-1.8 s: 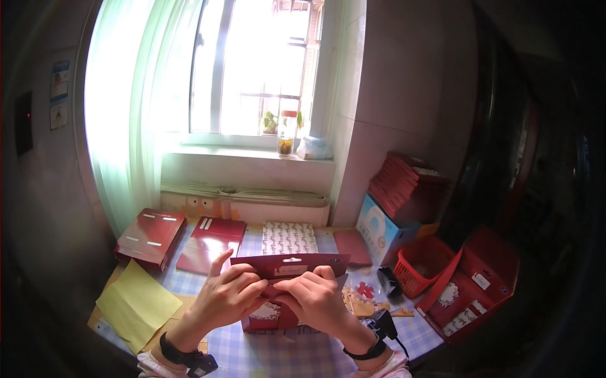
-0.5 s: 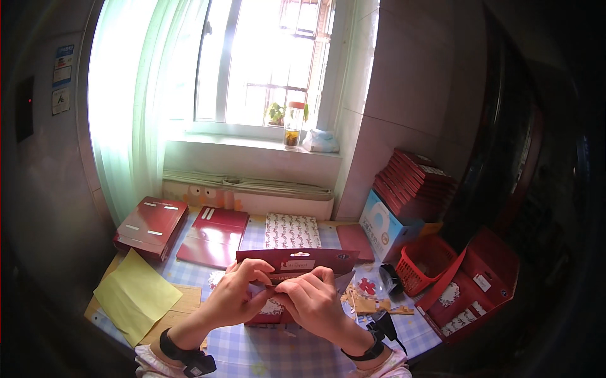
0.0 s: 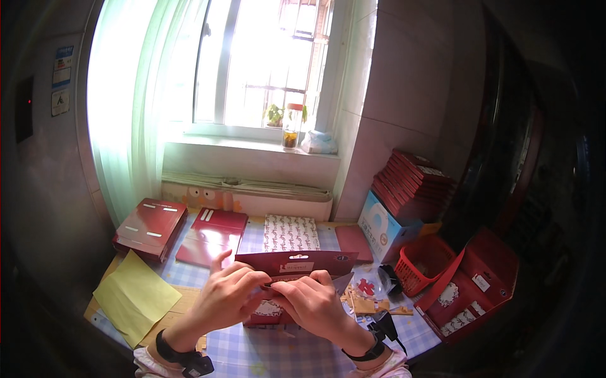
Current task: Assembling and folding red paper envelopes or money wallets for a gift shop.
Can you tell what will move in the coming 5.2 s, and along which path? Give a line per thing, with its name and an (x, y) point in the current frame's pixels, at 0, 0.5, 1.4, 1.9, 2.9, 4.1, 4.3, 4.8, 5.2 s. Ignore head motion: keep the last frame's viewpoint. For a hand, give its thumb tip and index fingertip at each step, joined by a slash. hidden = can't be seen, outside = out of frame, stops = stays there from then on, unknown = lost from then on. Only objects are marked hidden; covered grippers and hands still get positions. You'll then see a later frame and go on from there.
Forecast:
left hand: (265, 295)/(270, 279) (253, 285)/(252, 276) (264, 298)/(266, 282) (258, 291)/(259, 279) (276, 291)/(279, 275) (267, 290)/(264, 277) (267, 291)/(264, 276) (261, 291)/(260, 276) (263, 286)/(261, 272)
right hand: (274, 298)/(277, 290) (274, 299)/(277, 286) (273, 297)/(276, 286) (300, 292)/(300, 277) (295, 290)/(293, 273) (333, 284)/(329, 276) (331, 286)/(330, 276) (275, 292)/(273, 272) (274, 292)/(272, 279)

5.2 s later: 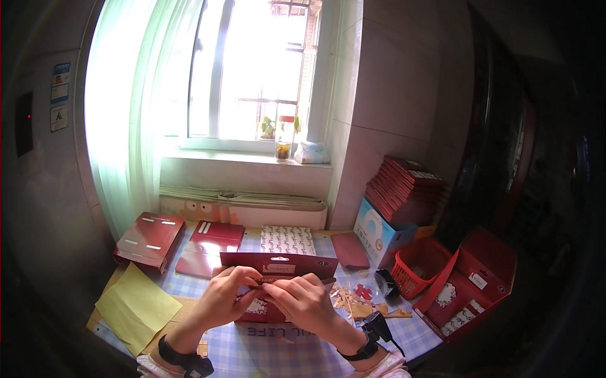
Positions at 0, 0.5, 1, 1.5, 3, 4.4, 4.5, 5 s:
left hand: (259, 293)/(256, 280) (259, 298)/(258, 287) (230, 290)/(214, 263) (233, 303)/(229, 292) (251, 305)/(255, 296) (221, 297)/(221, 288) (210, 289)/(202, 274) (208, 289)/(200, 282)
right hand: (270, 299)/(267, 287) (270, 296)/(271, 286) (271, 299)/(267, 290) (251, 305)/(246, 292) (261, 302)/(256, 285) (293, 294)/(292, 281) (300, 288)/(296, 278) (298, 282)/(300, 272)

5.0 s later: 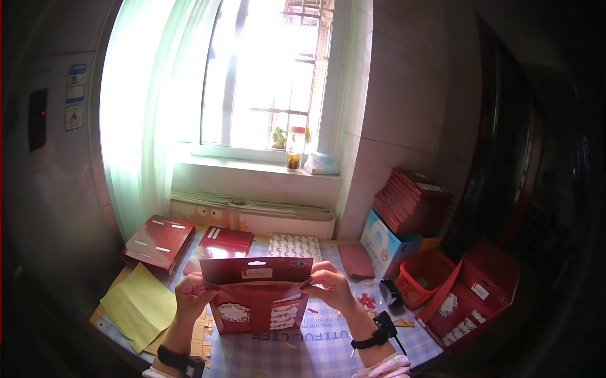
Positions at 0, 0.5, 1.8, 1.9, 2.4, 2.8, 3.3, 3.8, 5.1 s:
left hand: (215, 291)/(208, 284) (225, 293)/(219, 279) (232, 291)/(235, 286) (232, 289)/(231, 286) (230, 289)/(231, 283) (228, 299)/(231, 287) (232, 304)/(231, 292) (221, 297)/(217, 282) (234, 310)/(226, 293)
right hand: (303, 289)/(306, 279) (309, 288)/(306, 279) (304, 288)/(305, 282) (304, 287)/(305, 282) (312, 285)/(313, 281) (323, 288)/(316, 281) (318, 286)/(316, 279) stops

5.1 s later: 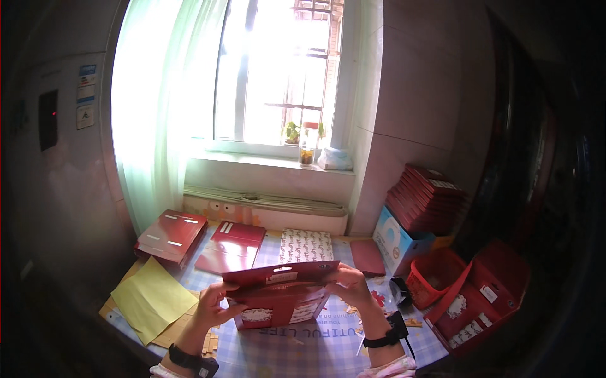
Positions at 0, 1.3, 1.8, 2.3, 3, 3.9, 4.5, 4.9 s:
left hand: (243, 305)/(235, 288) (263, 365)/(257, 351) (255, 357)/(261, 341) (270, 331)/(247, 298) (288, 347)/(279, 322) (295, 356)/(284, 325) (283, 328)/(270, 312) (278, 335)/(272, 333)
right hand: (325, 286)/(323, 278) (338, 371)/(341, 345) (331, 353)/(314, 340) (317, 333)/(354, 299) (290, 346)/(287, 326) (288, 334)/(291, 312) (287, 324)/(296, 309) (297, 333)/(303, 331)

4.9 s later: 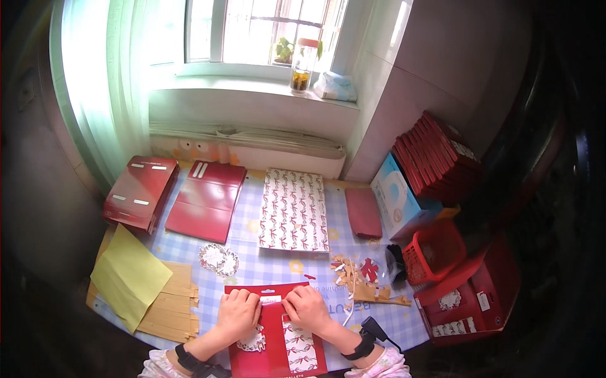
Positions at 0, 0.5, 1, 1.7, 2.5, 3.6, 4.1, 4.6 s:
left hand: (261, 305)/(255, 303) (263, 304)/(251, 305) (268, 308)/(260, 306) (246, 314)/(238, 311) (243, 323)/(238, 312) (257, 323)/(247, 311) (258, 314)/(250, 310) (261, 313)/(256, 311)
right hand: (281, 303)/(289, 300) (286, 302)/(291, 300) (286, 303)/(292, 301) (290, 300)/(299, 301) (284, 307)/(297, 308) (279, 319)/(284, 308) (279, 315)/(284, 310) (282, 311)/(288, 309)

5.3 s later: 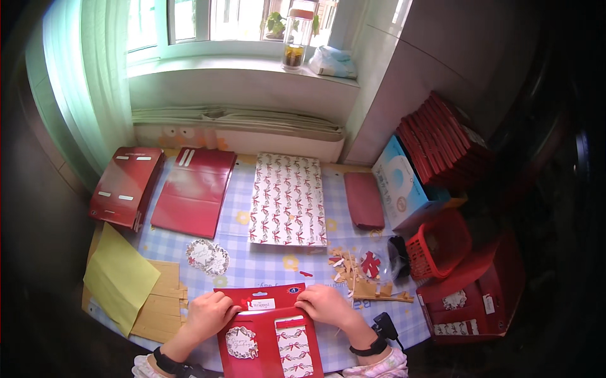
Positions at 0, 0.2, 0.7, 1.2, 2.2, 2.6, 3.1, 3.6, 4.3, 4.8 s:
left hand: (238, 310)/(229, 308) (251, 312)/(243, 309) (255, 309)/(246, 307) (259, 307)/(249, 307) (224, 304)/(211, 288) (210, 326)/(197, 307) (232, 350)/(235, 343) (230, 353)/(234, 349) (226, 349)/(233, 347) (227, 347)/(235, 343)
right hand: (296, 305)/(299, 302) (278, 311)/(279, 307) (275, 310)/(274, 305) (264, 315)/(272, 307) (297, 299)/(306, 289) (320, 309)/(327, 298) (324, 337)/(320, 337) (328, 342)/(330, 339) (336, 329)/(343, 329) (324, 329)/(325, 327)

